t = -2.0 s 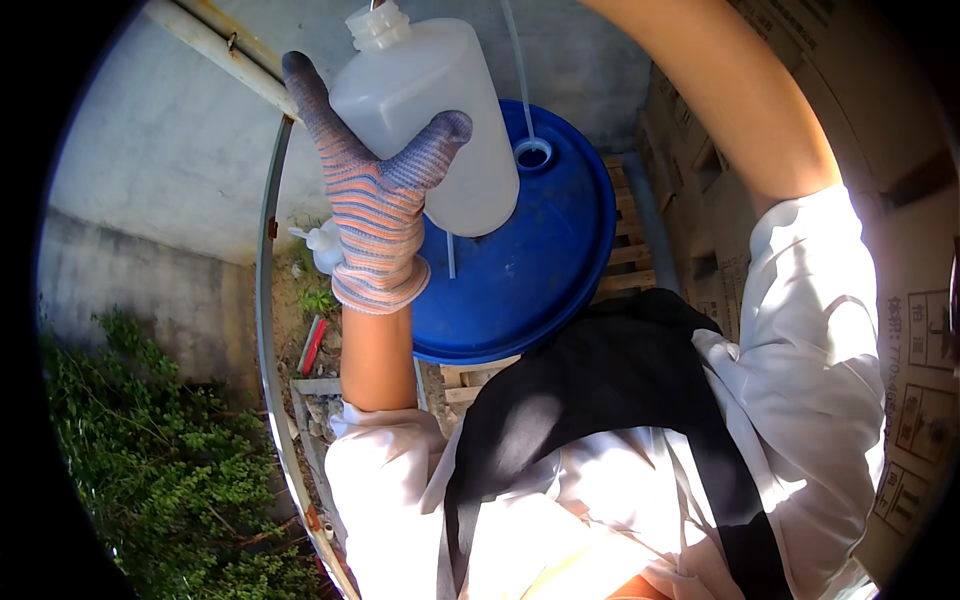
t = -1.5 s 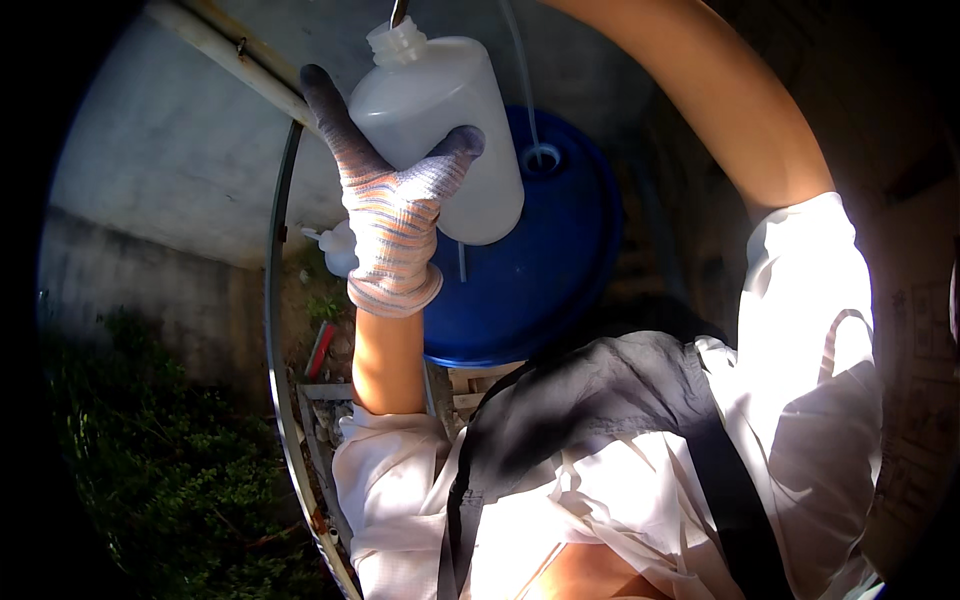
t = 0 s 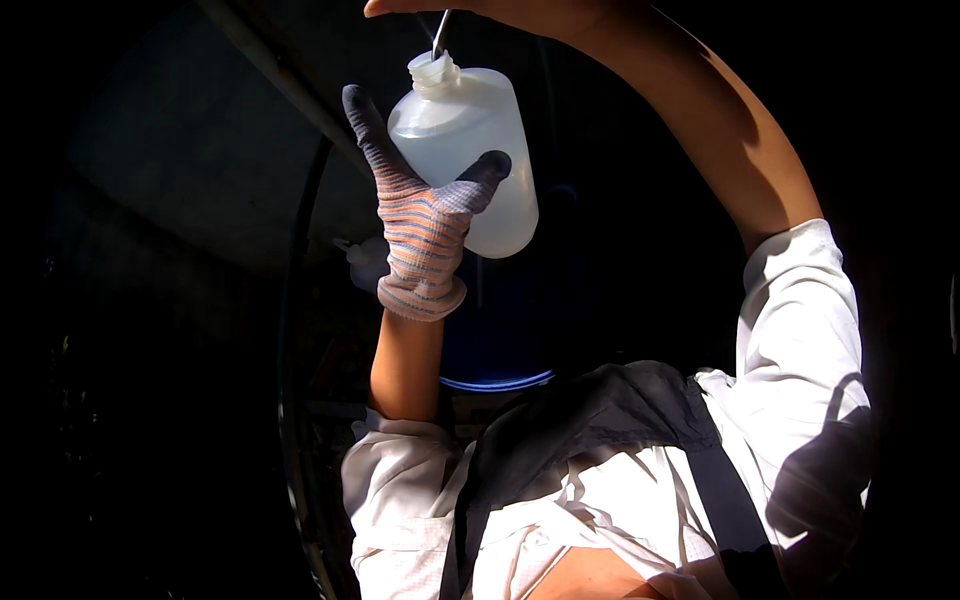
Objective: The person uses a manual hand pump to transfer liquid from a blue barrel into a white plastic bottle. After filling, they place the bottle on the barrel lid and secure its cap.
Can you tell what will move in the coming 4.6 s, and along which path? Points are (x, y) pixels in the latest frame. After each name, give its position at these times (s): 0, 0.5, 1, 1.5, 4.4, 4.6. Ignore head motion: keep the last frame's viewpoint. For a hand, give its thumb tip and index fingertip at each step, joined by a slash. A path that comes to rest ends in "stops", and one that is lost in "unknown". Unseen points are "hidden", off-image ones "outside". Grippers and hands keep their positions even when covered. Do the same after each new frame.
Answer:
white plastic squeeze bottle: (465, 153) (457, 156) (462, 166) (454, 163) (351, 119) (362, 125)
left hand: (505, 171)/(354, 93) (505, 177)/(347, 107) (512, 187)/(356, 119) (500, 185)/(353, 122) (379, 116)/(261, 77) (395, 125)/(263, 82)
right hand: (380, 4)/outside (377, 3)/outside outside outside unknown

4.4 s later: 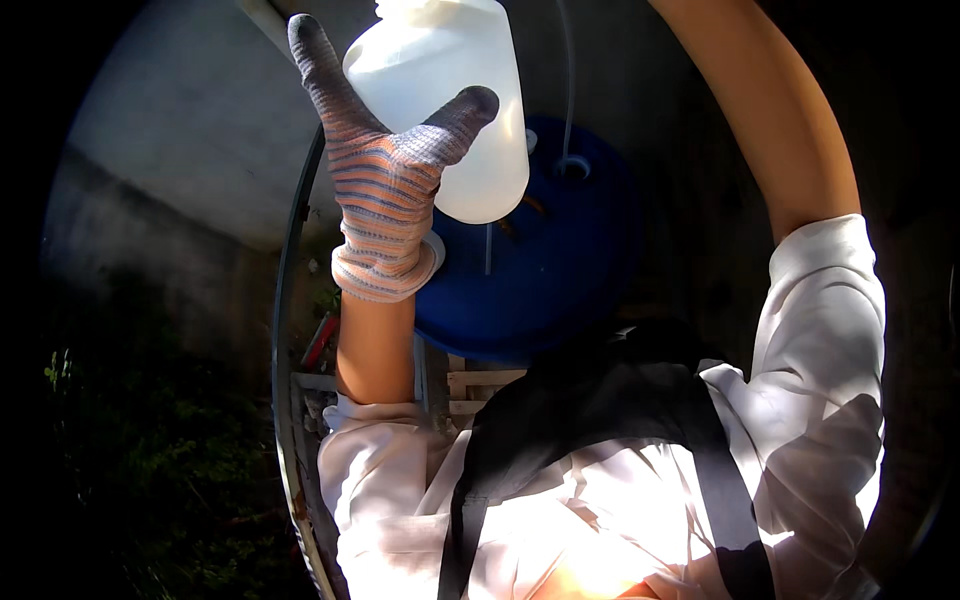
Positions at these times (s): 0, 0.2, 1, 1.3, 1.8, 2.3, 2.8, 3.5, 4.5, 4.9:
white plastic squeeze bottle: (442, 102) (456, 112) (456, 111) (457, 111) (429, 163) (382, 285) (461, 335) (491, 347) (524, 331) (533, 325)
white pump with metal spout and hose: hidden hidden outside outside (533, 59) (566, 118) (583, 151) (565, 207) stops
round white barrel plug: (530, 141) (530, 141) (530, 141) (530, 141) (530, 141) (530, 141) (530, 141) (530, 141) (594, 168) (591, 177)
left hand: (487, 105)/(314, 33) (504, 120)/(316, 39) unknown

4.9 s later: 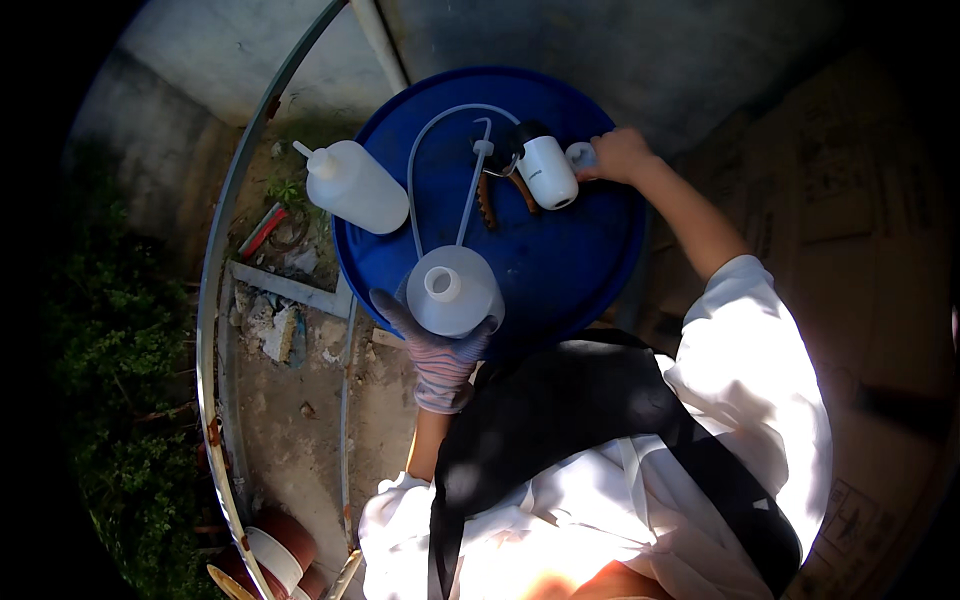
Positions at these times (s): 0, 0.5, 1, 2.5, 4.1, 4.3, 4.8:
bottle cap with bent nozzle and dip tube: (483, 147) (483, 147) (483, 147) (483, 147) (301, 327) (396, 297) (399, 290)
round white barrel plug: (581, 156) (590, 160) (582, 160) (580, 153) (565, 188) stops
left hand: (494, 322)/(367, 290) (502, 318)/(379, 295) (480, 303)/(361, 294) (484, 304)/(365, 294) (492, 299)/(393, 270) (493, 297)/(406, 264) (492, 297)/(387, 283)
right hand: (596, 179)/(591, 141) (590, 172)/(587, 145) (581, 171)/(598, 151) (577, 156)/(595, 148) (454, 160)/(418, 203) (445, 279)/(430, 297) (450, 301)/(418, 263)

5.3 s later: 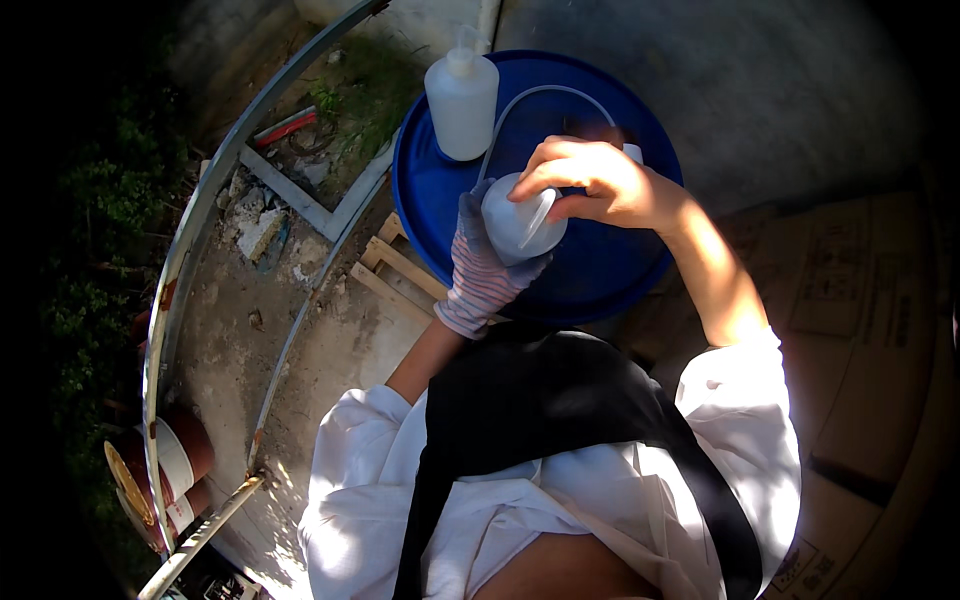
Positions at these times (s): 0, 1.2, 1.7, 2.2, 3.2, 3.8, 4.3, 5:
white plastic squeeze bottle: (521, 217) (514, 218) (514, 220) (521, 217) (528, 214) (544, 148) stops
bottle cap with bent nozzle and dip tube: (540, 207) (527, 203) (534, 204) (535, 201) (533, 203) (557, 121) stops
left hand: (545, 255)/(465, 188) (542, 258)/(453, 194) (544, 257)/(462, 186) (545, 255)/(465, 187) (554, 254)/(487, 183) (562, 190)/(501, 100) (564, 185)/(510, 95) (567, 187)/(509, 99)
right hand: (551, 230)/(515, 192) (532, 232)/(508, 171) (539, 234)/(517, 192) (546, 228)/(517, 195) (531, 224)/(536, 188) (549, 141)/(573, 119) (552, 130)/(556, 100) (556, 142)/(547, 94)

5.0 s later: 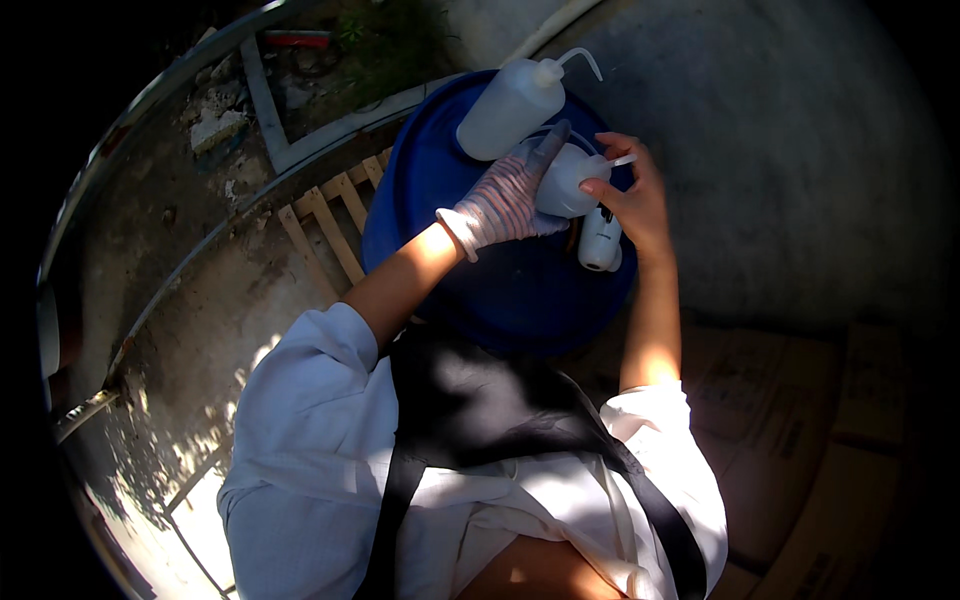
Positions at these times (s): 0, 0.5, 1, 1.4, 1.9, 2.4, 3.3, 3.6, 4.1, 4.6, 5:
round white barrel plug: (615, 259) (615, 259) (615, 259) (615, 259) (615, 259) (615, 259) (615, 259) (655, 266) (640, 253) (639, 260) (639, 265)
orange-handled pliers: (620, 196) (620, 196) (620, 196) (604, 199) (589, 202) (578, 205) (651, 283) (653, 275) (653, 247) (644, 225) (645, 253)
left hand: (565, 225)/(560, 126) (561, 225)/(561, 119) (560, 223)/(560, 123) (555, 220)/(557, 118) (539, 223)/(528, 134) (484, 259)/(492, 209) (613, 333)/(639, 322) (618, 289)/(630, 280) (621, 277)/(627, 267) (652, 280)/(651, 262) (629, 230)/(629, 205)
right hand: (584, 184)/(598, 141) (589, 187)/(598, 154) (581, 181)/(595, 158) (592, 168)/(602, 156) (557, 224)/(581, 205) (537, 221)/(552, 201) (676, 286)/(664, 280) (673, 265)/(653, 269) (651, 230)/(653, 232) (633, 211)/(637, 210) (640, 260)/(641, 258)

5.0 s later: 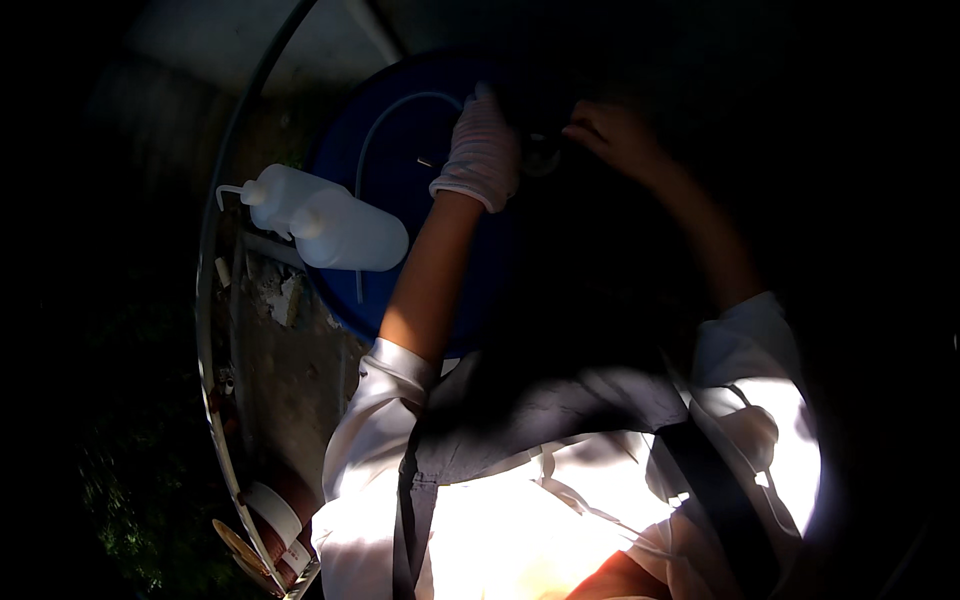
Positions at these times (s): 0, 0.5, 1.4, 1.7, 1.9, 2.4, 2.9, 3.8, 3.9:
round white barrel plug: (540, 154) hidden hidden hidden hidden hidden (521, 128) (517, 155) (517, 155)
orange-handled pliers: (546, 129) (524, 139) hidden hidden hidden hidden (544, 113) (536, 47) (501, 21)
left hand: (518, 119)/(495, 99) (528, 90)/(541, 69) (539, 63)/(534, 40) (559, 58)/(564, 47) (575, 74)/(584, 63) (601, 152)/(600, 115) (609, 163)/(613, 136) (525, 283)/(519, 234) (497, 310)/(490, 272)
right hand: (565, 133)/(573, 125) (524, 150)/(534, 127) (556, 123)/(552, 127) (551, 134)/(553, 130) (546, 130)/(555, 122) (585, 50)/(580, 44) (555, 69)/(551, 81) outside outside

